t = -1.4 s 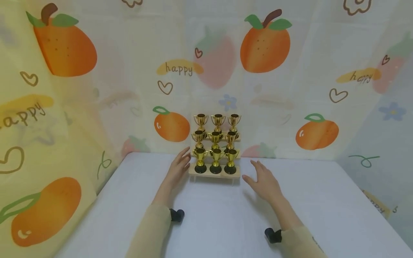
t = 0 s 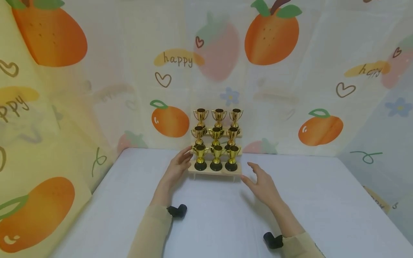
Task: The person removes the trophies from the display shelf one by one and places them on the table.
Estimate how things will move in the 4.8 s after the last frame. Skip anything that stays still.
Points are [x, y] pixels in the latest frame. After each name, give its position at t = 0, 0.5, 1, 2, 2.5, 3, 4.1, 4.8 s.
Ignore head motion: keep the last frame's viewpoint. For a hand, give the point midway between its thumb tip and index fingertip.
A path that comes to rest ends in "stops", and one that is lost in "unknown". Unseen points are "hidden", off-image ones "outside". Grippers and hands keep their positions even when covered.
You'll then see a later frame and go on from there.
small gold trophy with black base: [232, 158] [232, 158] [232, 158] [233, 159] [233, 159] [234, 160] [252, 158] [254, 154]
right hand: [240, 168] [239, 164] [236, 155] [229, 152] [230, 153] [230, 154] [249, 153] [251, 149]

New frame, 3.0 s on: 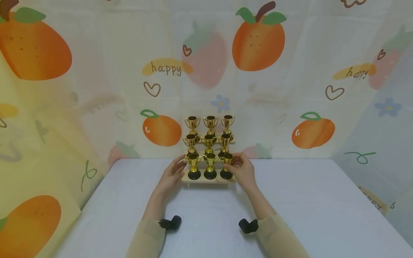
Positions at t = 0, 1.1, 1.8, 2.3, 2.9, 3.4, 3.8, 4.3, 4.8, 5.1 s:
small gold trophy with black base: [227, 166] [245, 164] [248, 160] [249, 162] stops
right hand: [223, 161] [242, 159] [245, 154] [247, 157] [248, 159] [248, 160] [249, 160] [254, 156] [239, 153] [220, 159]

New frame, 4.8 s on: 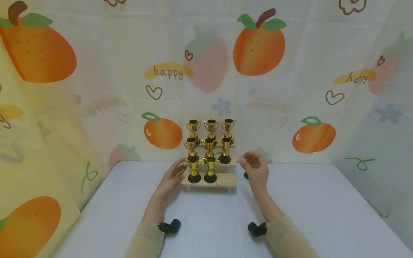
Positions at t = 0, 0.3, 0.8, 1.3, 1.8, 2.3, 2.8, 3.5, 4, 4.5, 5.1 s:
small gold trophy with black base: [210, 170] [210, 170] [210, 170] [210, 170] [210, 171] [215, 171] [224, 172] [242, 170] [258, 171] [265, 170] [269, 170]
right hand: [240, 157] [221, 162] [211, 162] [208, 163] [208, 163] [213, 163] [222, 165] [240, 164] [255, 165] [264, 164] [267, 163]

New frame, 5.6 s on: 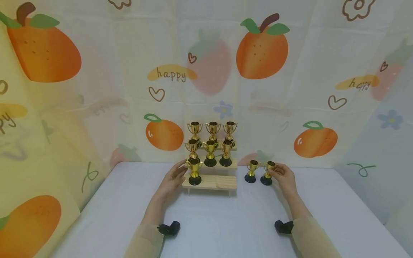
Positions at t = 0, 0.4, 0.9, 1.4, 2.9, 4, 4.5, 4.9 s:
right hand: [267, 166] [266, 167] [265, 166] [266, 167] [255, 158] [202, 166] [193, 163] [191, 163]

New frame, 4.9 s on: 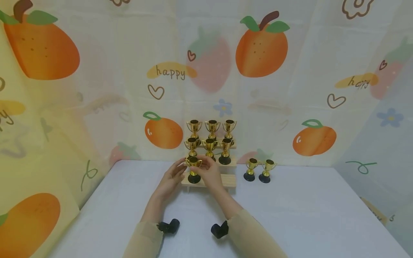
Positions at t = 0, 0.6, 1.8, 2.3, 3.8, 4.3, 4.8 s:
small gold trophy with black base: [194, 170] [193, 170] [211, 171] [221, 172] [263, 174] [277, 176] [281, 178]
right hand: [190, 161] [190, 161] [209, 162] [219, 163] [260, 166] [275, 168] [280, 170]

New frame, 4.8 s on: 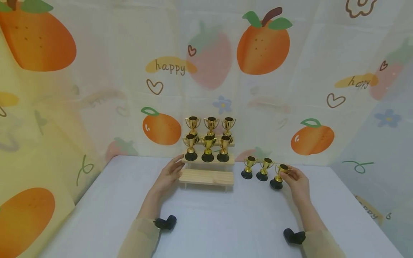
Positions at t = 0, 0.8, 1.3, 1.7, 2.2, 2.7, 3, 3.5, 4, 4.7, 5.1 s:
right hand: [278, 168] [280, 165] [279, 165] [279, 165] [283, 166] [293, 160] [281, 158] [259, 159] [244, 153] [228, 140] [223, 141]

